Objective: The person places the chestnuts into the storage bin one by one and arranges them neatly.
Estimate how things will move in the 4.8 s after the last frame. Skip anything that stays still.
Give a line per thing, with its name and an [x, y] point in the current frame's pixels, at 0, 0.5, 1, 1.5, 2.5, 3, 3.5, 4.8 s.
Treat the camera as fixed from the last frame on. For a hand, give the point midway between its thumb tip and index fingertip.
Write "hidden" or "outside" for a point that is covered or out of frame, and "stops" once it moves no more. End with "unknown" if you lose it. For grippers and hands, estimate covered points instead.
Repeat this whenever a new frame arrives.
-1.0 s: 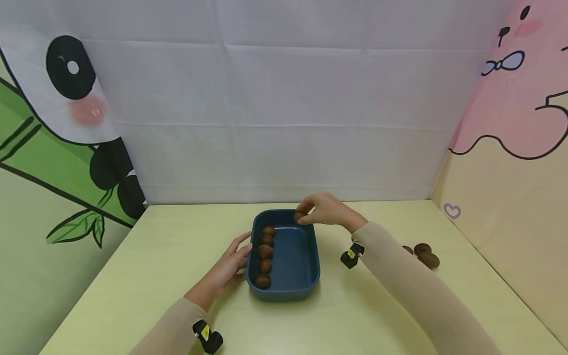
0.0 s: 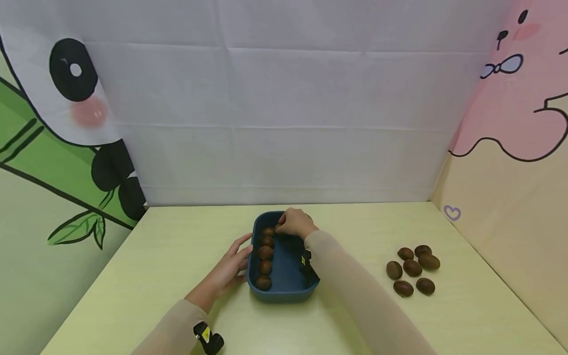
brown chestnut: [394, 270] [394, 270] [394, 270] [394, 270] [394, 270] [393, 270] [387, 269] [304, 224]
right hand: [270, 230] [272, 230] [271, 225] [280, 225] [352, 249] [379, 262] [374, 267] [293, 226]

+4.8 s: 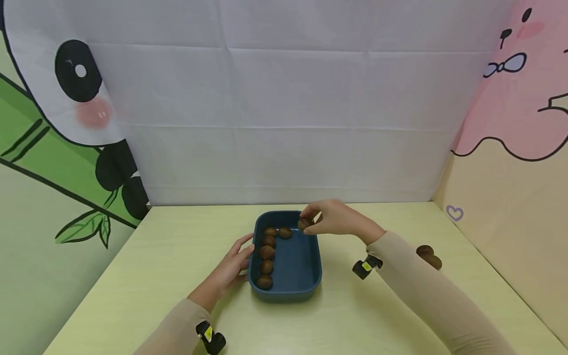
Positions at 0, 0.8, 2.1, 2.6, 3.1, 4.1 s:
brown chestnut: [304, 224] [284, 236] [286, 242] stops
right hand: [294, 226] [271, 234] [276, 234] [294, 228] [328, 245] [390, 282]

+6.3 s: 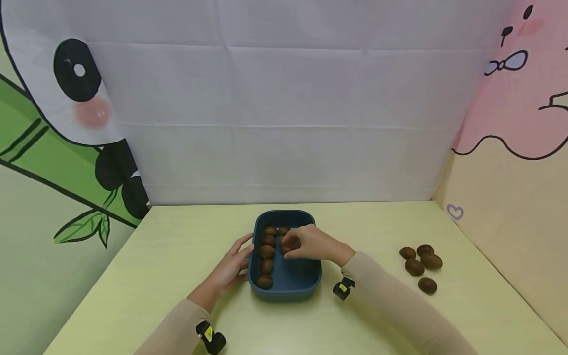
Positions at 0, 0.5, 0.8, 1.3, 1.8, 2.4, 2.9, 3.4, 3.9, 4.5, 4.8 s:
brown chestnut: [427, 285] [427, 285] [427, 285] [427, 285] [427, 285] [427, 285] [427, 285] [429, 285] [429, 285] [406, 275] [383, 265]
right hand: [276, 251] [274, 255] [274, 253] [275, 251] [286, 249] [330, 253] [383, 270] [411, 283] [413, 285] [390, 276] [367, 267]

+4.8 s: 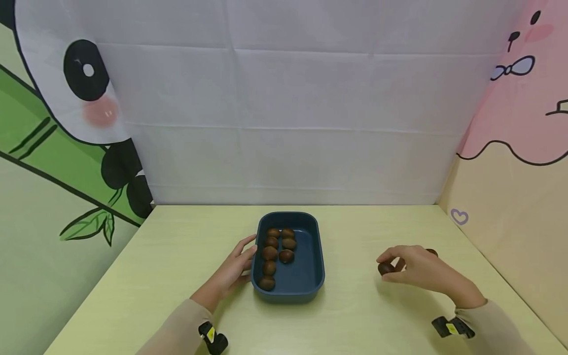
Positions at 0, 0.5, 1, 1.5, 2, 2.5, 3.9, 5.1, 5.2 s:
brown chestnut: [386, 268] [343, 256] [301, 262] [286, 269] stops
right hand: [370, 270] [328, 258] [289, 264] [276, 270] [276, 267] [285, 262] [402, 266] [400, 271] [401, 272]

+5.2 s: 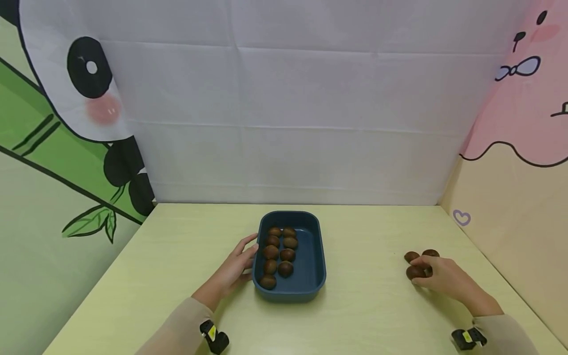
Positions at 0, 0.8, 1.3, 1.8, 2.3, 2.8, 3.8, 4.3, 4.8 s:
brown chestnut: [415, 273] [383, 260] [341, 253] [302, 268] [289, 281] stops
right hand: [402, 272] [369, 260] [329, 255] [291, 270] [279, 282] [278, 280] [299, 264] [347, 257] [399, 256]

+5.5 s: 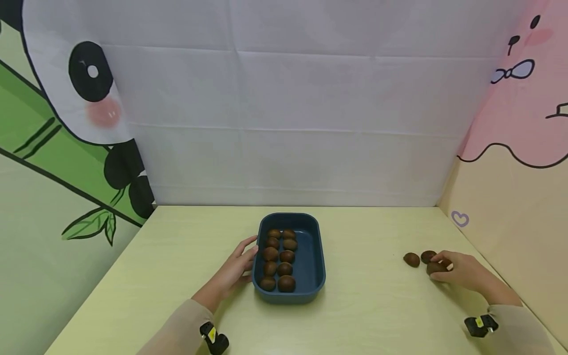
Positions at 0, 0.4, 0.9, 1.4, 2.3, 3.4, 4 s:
brown chestnut: [437, 269] [433, 269] [406, 261] [366, 254] [307, 255] [302, 269] [303, 271]
right hand: [422, 268] [419, 269] [390, 261] [351, 255] [295, 258] [291, 269] [300, 252]

